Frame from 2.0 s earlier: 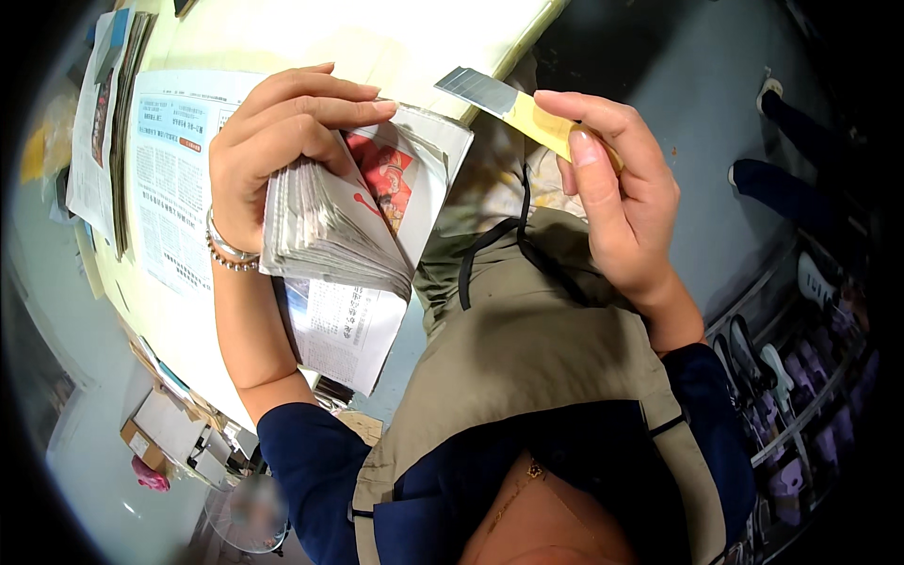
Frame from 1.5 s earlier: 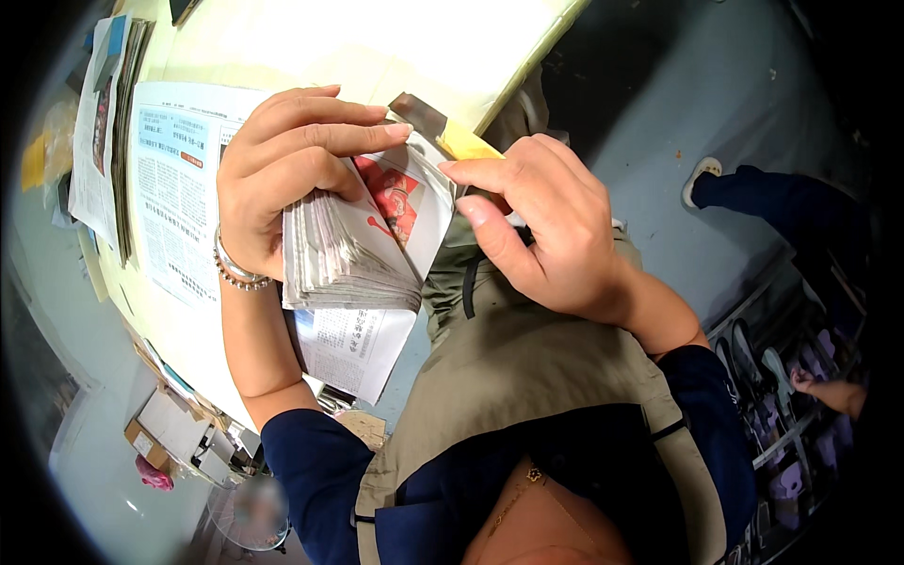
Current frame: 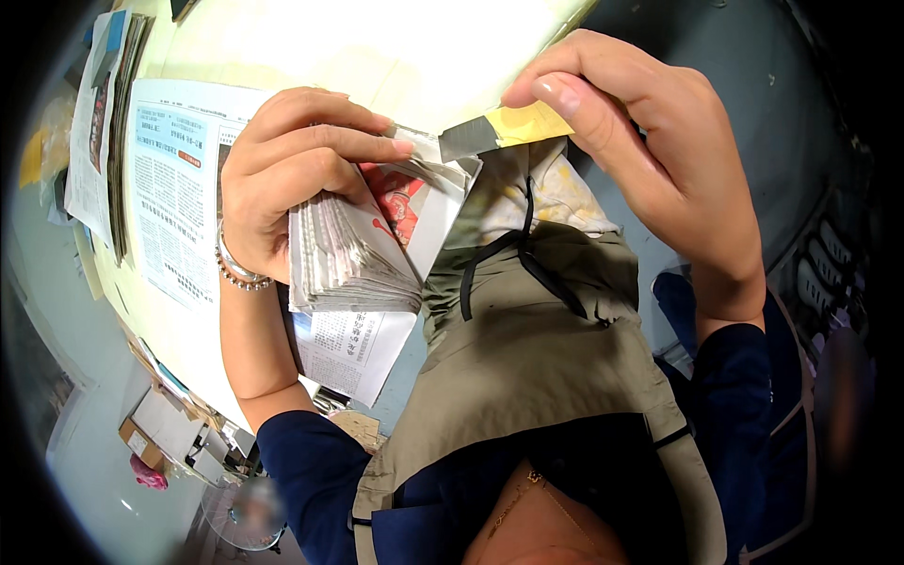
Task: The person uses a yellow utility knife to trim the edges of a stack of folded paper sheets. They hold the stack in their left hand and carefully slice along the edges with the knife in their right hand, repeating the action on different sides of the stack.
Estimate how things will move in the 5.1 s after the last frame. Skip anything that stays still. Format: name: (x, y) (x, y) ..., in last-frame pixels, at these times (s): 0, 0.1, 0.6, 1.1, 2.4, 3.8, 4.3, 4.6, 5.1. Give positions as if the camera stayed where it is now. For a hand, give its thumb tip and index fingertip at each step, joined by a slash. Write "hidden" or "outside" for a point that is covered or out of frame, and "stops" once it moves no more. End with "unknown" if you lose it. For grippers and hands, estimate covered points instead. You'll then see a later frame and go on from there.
yellow utility knife: (525, 123) (527, 116) (482, 127) (468, 201) (522, 195) (437, 125) (479, 92) (525, 103) (492, 107)
left hand: (381, 238)/(347, 197) (382, 236)/(348, 195) (384, 225)/(353, 190) (387, 209)/(352, 180) (366, 196)/(314, 183) (378, 234)/(329, 205) (376, 223)/(331, 202) (385, 224)/(345, 190) (391, 201)/(359, 179)
right hand: (550, 78)/(520, 86) (541, 77)/(516, 85) (466, 81)/(474, 102) (464, 179)/(460, 188) (536, 214)/(538, 193) (416, 187)/(436, 178) (488, 126)/(479, 126) (565, 58)/(538, 74) (480, 57)/(477, 91)

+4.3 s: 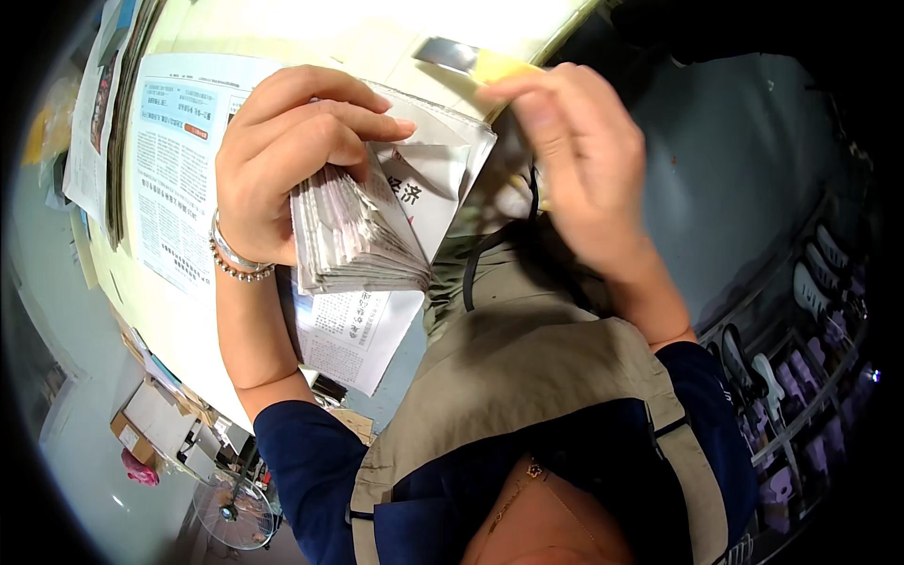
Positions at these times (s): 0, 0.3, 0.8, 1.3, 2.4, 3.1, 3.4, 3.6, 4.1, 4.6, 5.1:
yellow utility knife: (497, 68) (542, 78) (509, 83) (502, 111) (501, 142) (414, 360) (572, 170) (543, 162) (551, 85) (463, 85) (531, 70)
left hand: (388, 195)/(343, 170) (397, 197)/(358, 159) (402, 176)/(373, 149) (404, 177)/(377, 144) (404, 158)/(379, 135) (345, 122)/(317, 121) (358, 195)/(346, 124) (361, 180)/(324, 160) (389, 194)/(344, 162) (379, 181)/(353, 157) (383, 175)/(365, 155)
right hand: (505, 99)/(495, 101) (582, 37)/(555, 53) (500, 34)/(493, 69) (501, 72)/(493, 94) (506, 105)/(495, 121) (410, 369)/(409, 357) (594, 185)/(589, 162) (554, 181)/(564, 158) (535, 164)/(525, 139) (433, 157)/(456, 153) (580, 74)/(538, 46)

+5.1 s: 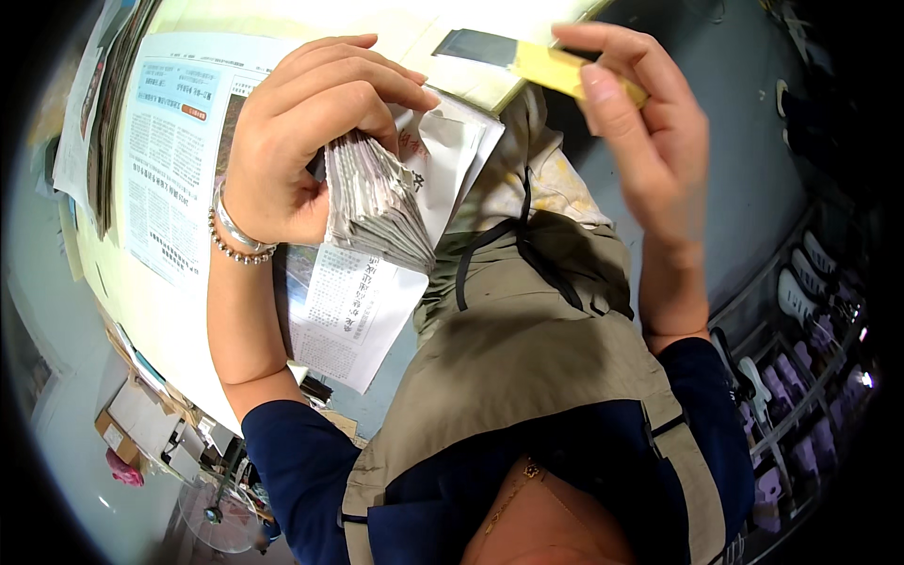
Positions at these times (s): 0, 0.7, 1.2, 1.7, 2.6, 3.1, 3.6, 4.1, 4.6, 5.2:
yellow utility knife: (544, 65) (512, 92) (514, 119) (511, 124) (476, 316) (560, 157) (568, 83) (492, 60) (531, 45) (472, 72)
stack of folded newspaper sheets: (379, 229) (394, 220) (378, 229) (383, 225) (359, 240) (373, 224) (374, 233) stops
left hand: (389, 162)/(373, 140) (385, 159)/(397, 127) (423, 162)/(380, 134) (409, 206)/(394, 114) (338, 155)/(314, 141) (375, 137)/(335, 137) (394, 184)/(355, 140) (395, 177)/(366, 146) (393, 189)/(359, 153) (395, 191)/(355, 159)
right hand: (591, 71)/(551, 43) (492, 58)/(488, 87) (519, 87)/(504, 94) (512, 92)/(498, 109) (492, 304)/(479, 301) (578, 168)/(577, 152) (600, 138)/(561, 109) (442, 145)/(459, 137) (440, 152)/(468, 109) (438, 155)/(465, 143)

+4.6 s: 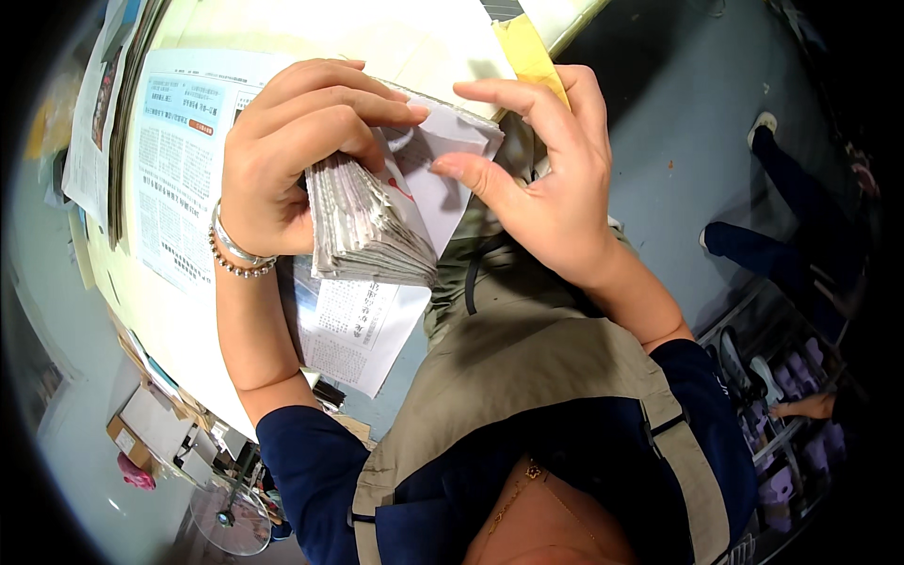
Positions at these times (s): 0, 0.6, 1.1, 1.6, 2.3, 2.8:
yellow utility knife: (527, 51) (471, 80) (471, 81) (466, 84) stops
left hand: (397, 197)/(363, 164) (399, 200)/(358, 170) (404, 195)/(374, 158) (404, 190)/(378, 154) stops
right hand: (442, 160)/(467, 117) (440, 163)/(466, 151) (442, 163)/(467, 151) (435, 166)/(465, 154) (441, 158)/(454, 146) (429, 169)/(462, 151)

